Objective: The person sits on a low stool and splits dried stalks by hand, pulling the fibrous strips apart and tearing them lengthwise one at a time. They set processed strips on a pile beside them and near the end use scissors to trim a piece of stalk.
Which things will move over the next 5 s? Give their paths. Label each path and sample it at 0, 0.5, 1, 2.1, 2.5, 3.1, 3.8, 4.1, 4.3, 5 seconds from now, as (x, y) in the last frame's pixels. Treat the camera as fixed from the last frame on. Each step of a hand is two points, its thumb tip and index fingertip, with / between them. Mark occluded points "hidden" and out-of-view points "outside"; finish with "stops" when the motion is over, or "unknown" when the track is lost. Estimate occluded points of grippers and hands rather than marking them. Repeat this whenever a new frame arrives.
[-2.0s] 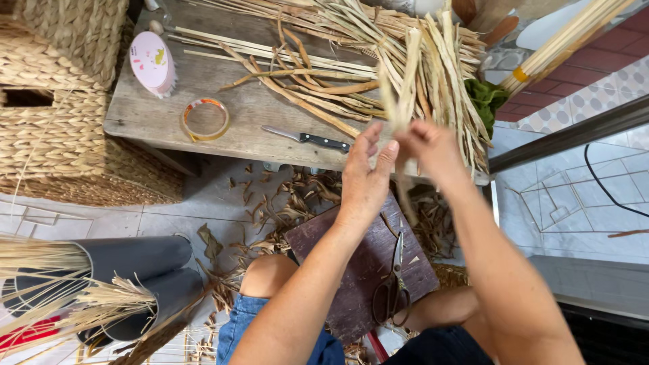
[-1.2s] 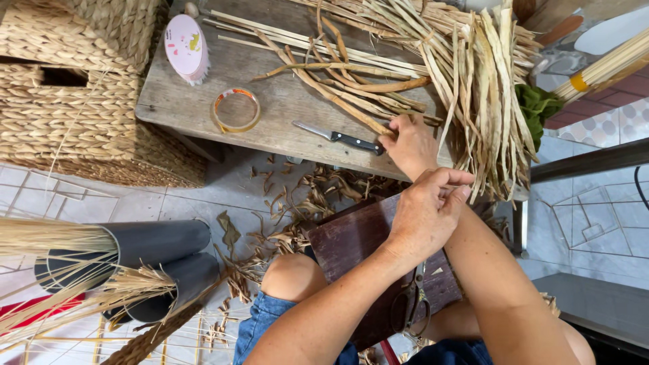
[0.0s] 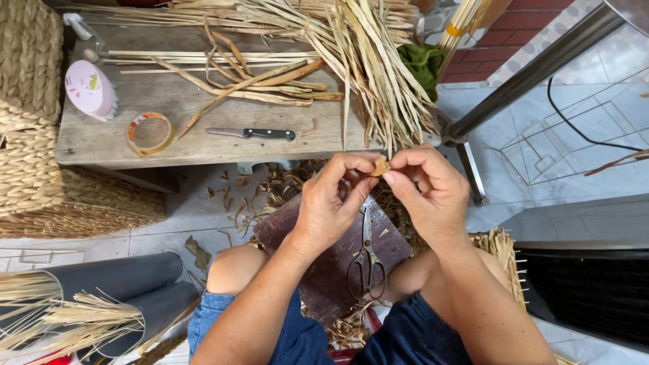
long tan dried stalk: (379, 166) (408, 169) (404, 181) (394, 169) (381, 170) (386, 167) stops
left hand: (375, 182)/(366, 167) (451, 161)/(445, 151) (430, 173)/(424, 170) (414, 173)/(408, 163) (393, 165)/(395, 160) (385, 164)/(385, 170) (385, 165)/(387, 167) (382, 164)/(386, 166) (399, 173)/(397, 171) (407, 171)/(405, 170)
right hand: (388, 175)/(395, 164) (460, 158)/(467, 149) (435, 165)/(438, 163) (436, 166)/(432, 162) (413, 174)/(420, 167) (435, 165)/(435, 158) (432, 165)/(432, 159) (417, 169)/(416, 164) (419, 170)/(422, 165) (439, 166)/(437, 164)

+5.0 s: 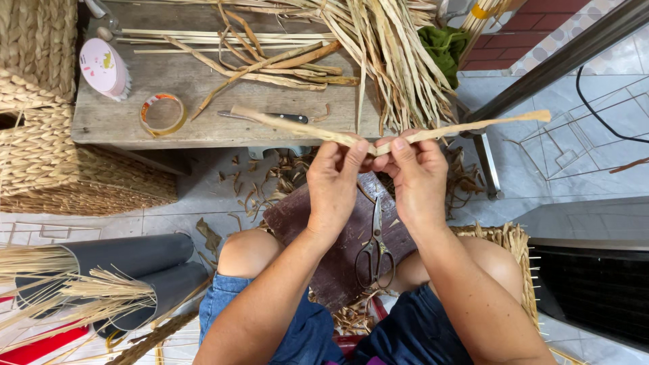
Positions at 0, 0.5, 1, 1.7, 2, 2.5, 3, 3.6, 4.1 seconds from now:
long tan dried stalk: (375, 150) (377, 149) (378, 153) (381, 151) (376, 154) (380, 151) (377, 155) (385, 158) (307, 129)
left hand: (363, 145)/(364, 145) (368, 151)/(363, 150) (351, 142)/(355, 144) (360, 147)/(357, 145) (353, 144)/(355, 143) (369, 153)/(364, 149) (348, 140)/(350, 146) (376, 171)/(370, 166) (316, 122)/(326, 116)
right hand: (398, 141)/(397, 139) (389, 145)/(388, 143) (384, 149)/(387, 145) (389, 149)/(392, 144) (396, 147)/(399, 142) (381, 153)/(385, 149) (400, 149)/(402, 146) (383, 165)/(379, 154) (338, 203)/(333, 189)

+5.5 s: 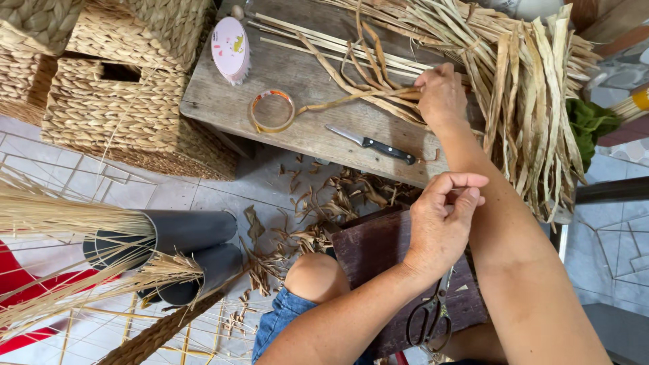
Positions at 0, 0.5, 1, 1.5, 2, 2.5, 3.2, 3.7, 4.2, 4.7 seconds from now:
thin olive-brown dried stalk: (365, 94) (465, 218) outside outside outside outside outside hidden hidden hidden
left hand: (475, 189)/(480, 181) (503, 268)/(506, 257) outside outside outside outside outside outside unknown
right hand: (421, 84)/(413, 82) (506, 218)/(502, 212) outside outside outside outside outside (458, 350)/(455, 350) (410, 349)/(409, 349) (420, 348)/(421, 348)

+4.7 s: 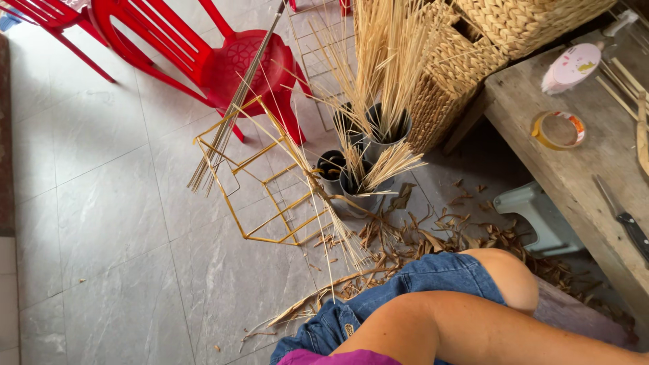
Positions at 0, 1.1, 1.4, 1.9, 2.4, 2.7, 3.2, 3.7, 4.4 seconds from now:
right hand: (583, 321)/(585, 321) outside outside outside outside outside outside outside outside

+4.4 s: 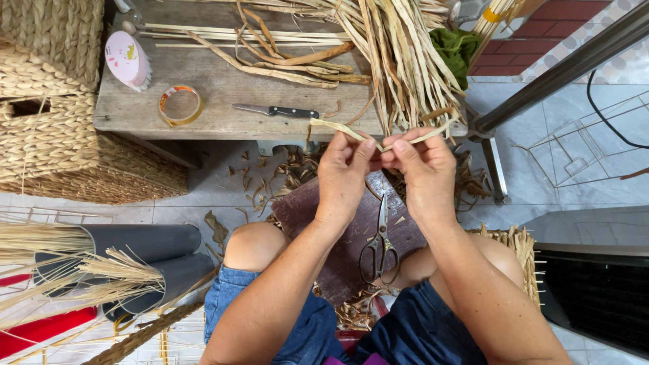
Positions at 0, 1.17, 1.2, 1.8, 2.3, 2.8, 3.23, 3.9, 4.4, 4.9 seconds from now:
thin olive-brown dried stalk: (382, 150) (386, 152) (373, 145) (382, 155) (340, 113) (350, 10) hidden hidden hidden hidden
thick orange-brown dried stalk: (289, 62) (289, 62) (289, 62) (289, 62) (289, 62) (289, 62) (264, 39) (248, 35) (402, 162) (391, 153)
left hand: (370, 140)/(371, 140) (346, 132)/(348, 137) (343, 130)/(345, 135) (376, 134)/(388, 149) (345, 103)/(356, 100) (331, 77)/(329, 64) (311, 64)/(315, 58) (264, 50)/(254, 30) (374, 181)/(377, 162) (393, 161)/(395, 144)
right hand: (401, 141)/(403, 138) (426, 136)/(427, 136) (429, 136)/(429, 136) (383, 175)/(384, 176) (361, 160)/(355, 144) (343, 17)/(353, 21) (294, 24)/(278, 9) (279, 37)/(270, 20) (394, 180)/(403, 157) (416, 158)/(415, 149)

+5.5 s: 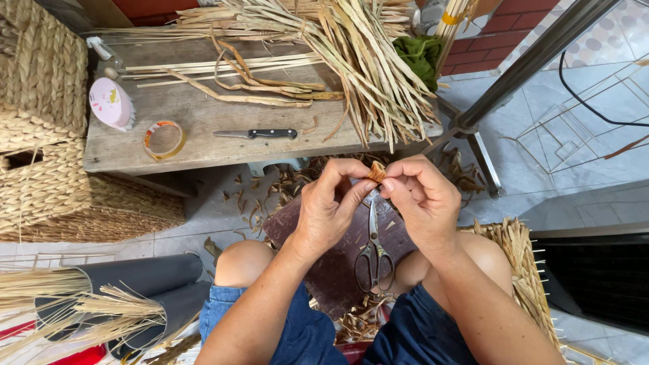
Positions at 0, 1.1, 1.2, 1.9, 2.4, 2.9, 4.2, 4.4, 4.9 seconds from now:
thick orange-brown dried stalk: (377, 173) (377, 182) (377, 183) (376, 179) (376, 171) (367, 168) (371, 166) (362, 162) (359, 158)
left hand: (372, 183)/(363, 169) (371, 192)/(362, 188) (369, 195)/(360, 191) (370, 184)/(362, 178) (376, 180)/(367, 166) (345, 164)/(346, 157) (359, 176)/(350, 156) (348, 163)/(352, 154) (340, 163)/(338, 150)
right hand: (387, 183)/(391, 176) (379, 189)/(382, 187) (380, 188)/(382, 187) (377, 181)/(378, 174) (396, 166)/(390, 163) (380, 167)/(377, 165) (387, 165)/(387, 161) (393, 160)/(385, 159) (384, 162)/(384, 162)

